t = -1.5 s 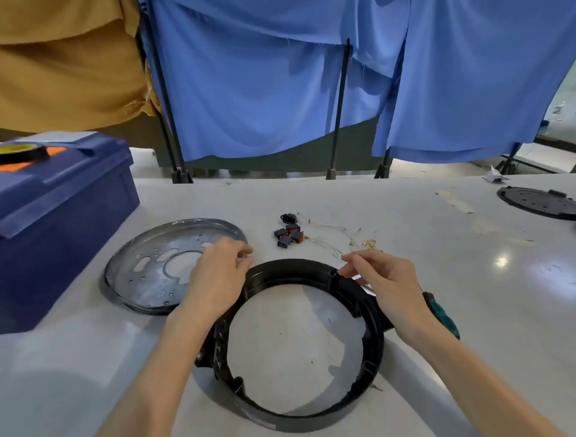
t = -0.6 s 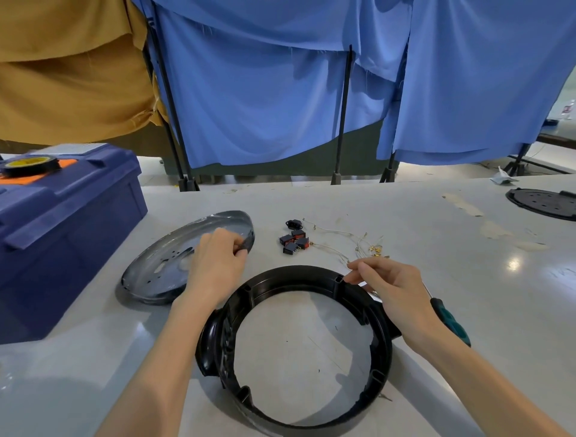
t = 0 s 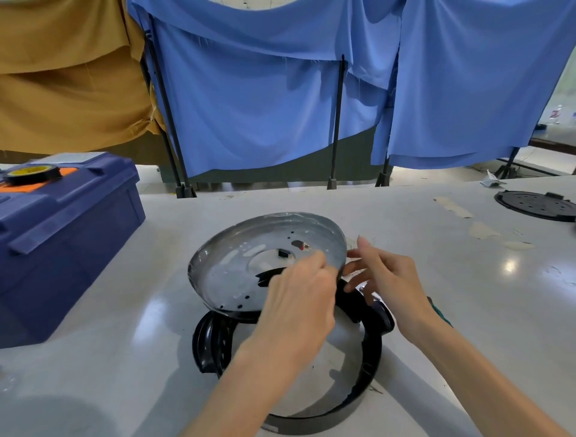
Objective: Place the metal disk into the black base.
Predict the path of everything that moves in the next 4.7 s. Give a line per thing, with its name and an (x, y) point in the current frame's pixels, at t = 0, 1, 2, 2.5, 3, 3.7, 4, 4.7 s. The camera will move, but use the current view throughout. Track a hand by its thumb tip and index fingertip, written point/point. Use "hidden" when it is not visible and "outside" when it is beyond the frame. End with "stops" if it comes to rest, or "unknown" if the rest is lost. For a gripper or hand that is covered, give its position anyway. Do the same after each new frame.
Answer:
perforated metal disk: (266, 266) (293, 309) (293, 329) stops
teal-handled screwdriver: (436, 309) hidden hidden hidden (432, 315) (411, 281) (406, 280) (411, 286)
left hand: (328, 272)/(330, 281) (376, 392)/(382, 322) (373, 392)/(363, 340) (373, 389)/(362, 345) (422, 418)/(371, 360) (420, 434)/(385, 347) (414, 433)/(384, 344) (412, 427)/(382, 346)
right hand: (358, 239)/(341, 259) (371, 277)/(359, 289) (372, 290)/(355, 287) (388, 262)/(382, 282) (422, 307)/(446, 307) (388, 281)/(400, 291) (389, 286)/(392, 291) (394, 286)/(397, 291)

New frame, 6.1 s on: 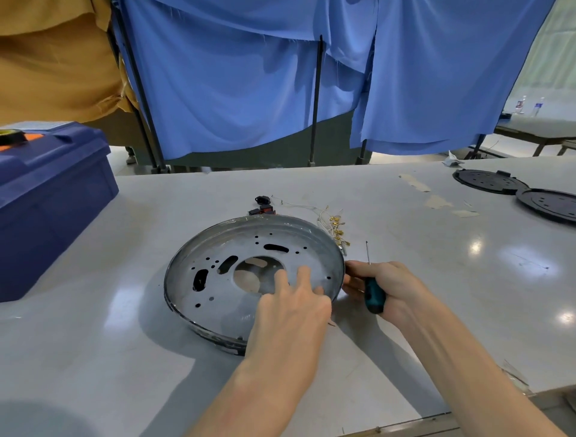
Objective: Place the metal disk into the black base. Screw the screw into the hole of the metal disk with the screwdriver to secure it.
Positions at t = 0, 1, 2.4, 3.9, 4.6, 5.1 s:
perforated metal disk: (255, 279) (258, 279) (249, 267) (225, 189) (222, 165) (226, 167)
black plastic ring base: (256, 302) (258, 301) (248, 290) (234, 216) (227, 202) (232, 204)
teal-handled screwdriver: (372, 284) (370, 282) (365, 261) (322, 244) (301, 218) (294, 218)
left hand: (300, 352)/(310, 318) (270, 270)/(285, 245) (276, 310)/(297, 278) (275, 232)/(264, 188) (260, 201)/(261, 157) (265, 200)/(261, 161)
right hand: (345, 270)/(340, 268) (346, 269)/(339, 271) (340, 251)/(339, 246) (303, 217)/(298, 218) (280, 194)/(284, 194) (281, 189)/(281, 192)

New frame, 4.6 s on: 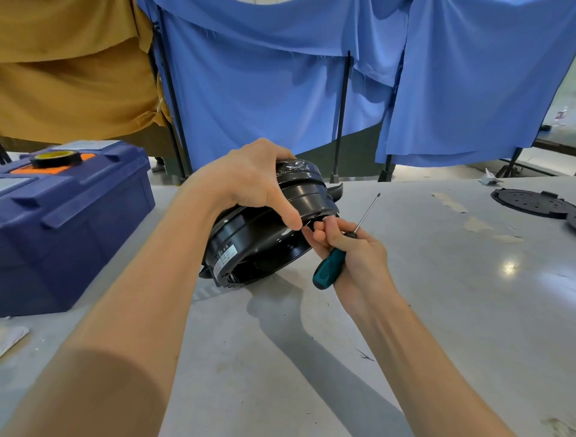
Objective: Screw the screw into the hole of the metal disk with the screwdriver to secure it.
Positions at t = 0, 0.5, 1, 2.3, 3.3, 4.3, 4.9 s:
perforated metal disk: (265, 194) (269, 195) (274, 198) (274, 199) (270, 209) (283, 272) (277, 289)
black plastic ring base: (268, 230) (273, 231) (277, 233) (279, 235) (279, 238) (286, 296) (280, 310)
teal-handled screwdriver: (342, 248) (334, 247) (340, 255) (358, 244) (372, 253) (387, 344) (381, 356)
left hand: (303, 231)/(302, 184) (308, 231)/(303, 189) (316, 233)/(309, 189) (322, 233)/(310, 193) (334, 243)/(319, 197) (320, 321)/(340, 284) (309, 333)/(333, 302)
right hand: (321, 222)/(324, 222) (321, 216)/(322, 221) (327, 216)/(321, 222) (331, 222)/(333, 223) (337, 240)/(340, 242) (356, 317)/(351, 310) (353, 330)/(362, 319)

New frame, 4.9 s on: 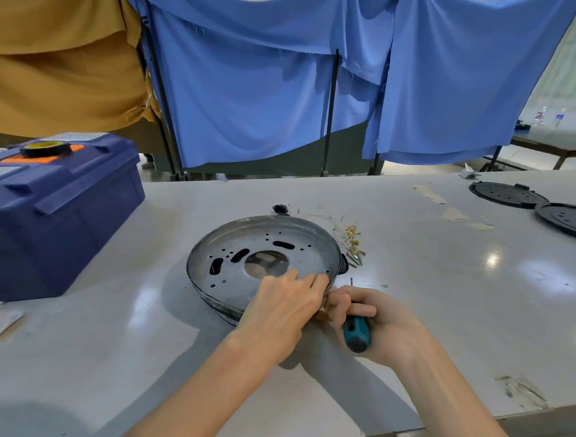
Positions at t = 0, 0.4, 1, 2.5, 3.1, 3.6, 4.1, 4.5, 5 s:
teal-handled screwdriver: (355, 320) (390, 288) (380, 257) (381, 257) (349, 237) (367, 236) (359, 249) stops
long silver screw: hidden hidden hidden hidden (315, 250) (314, 271) (313, 275) (314, 276) (315, 265)
left hand: (292, 308)/(315, 279) (297, 308)/(314, 282) (322, 276)/(319, 274) (284, 265)/(310, 265) (316, 258)/(312, 253) (309, 265)/(309, 267) (306, 267)/(312, 269) (309, 267)/(317, 270) (308, 257)/(311, 259)
right hand: (330, 299)/(339, 289) (367, 260)/(350, 260) (356, 258)/(355, 255) (367, 258)/(368, 262) (317, 249)/(321, 246) (329, 234)/(333, 228) (331, 244)/(329, 236) (332, 244)/(327, 238) (335, 246)/(324, 242)

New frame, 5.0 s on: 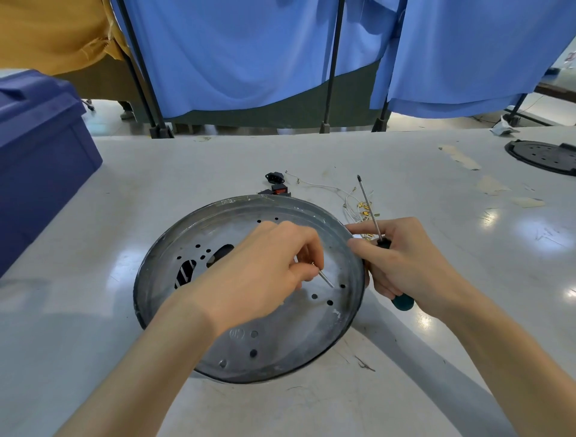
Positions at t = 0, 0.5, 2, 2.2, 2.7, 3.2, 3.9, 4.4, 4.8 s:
perforated metal disk: (249, 287) (254, 275) (253, 276) stops
teal-handled screwdriver: (385, 247) (390, 253) (390, 258) (388, 262) stops
long silver screw: (325, 278) (305, 277) (311, 296) (310, 296) (308, 293) (321, 316) hidden hidden hidden
left hand: (314, 264)/(320, 270) (294, 258)/(293, 266) (299, 281)/(301, 286) (297, 283)/(300, 286) (287, 273)/(299, 279) (303, 289)/(320, 299) (315, 294)/(329, 301) (321, 302)/(337, 299) (333, 321)/(326, 319)
right hand: (352, 243)/(337, 238) (364, 255)/(346, 226) (357, 262)/(339, 231) (357, 262)/(338, 220) (355, 261)/(331, 219) (353, 259)/(331, 219) (353, 259)/(329, 222) stops

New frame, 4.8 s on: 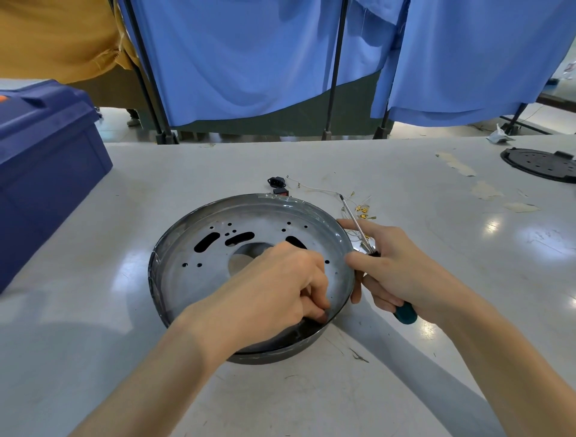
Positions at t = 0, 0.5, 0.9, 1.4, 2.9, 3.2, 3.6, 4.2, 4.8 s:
teal-handled screwdriver: (378, 259) (391, 252) (383, 239) (353, 196) (356, 234) (355, 236) (343, 247) (337, 246) (345, 245)
long silver screw: hidden (320, 309) (321, 312) (321, 312) (320, 314) (320, 313) (321, 316) (318, 329) (317, 330)
left hand: (329, 313)/(322, 311) (313, 312)/(332, 290) (345, 216)/(337, 200) (291, 195)/(305, 206) (325, 319)/(325, 305) (324, 319)/(325, 306) (323, 318)/(325, 306) (348, 278)/(345, 277) (377, 272)/(365, 249)
right hand: (351, 258)/(326, 223) (344, 240)/(342, 224) (350, 246)/(326, 180) (377, 216)/(368, 186) (360, 194)/(350, 197) (357, 201)/(347, 198) (332, 229)/(333, 219) (290, 238)/(360, 226) (304, 225)/(343, 205)

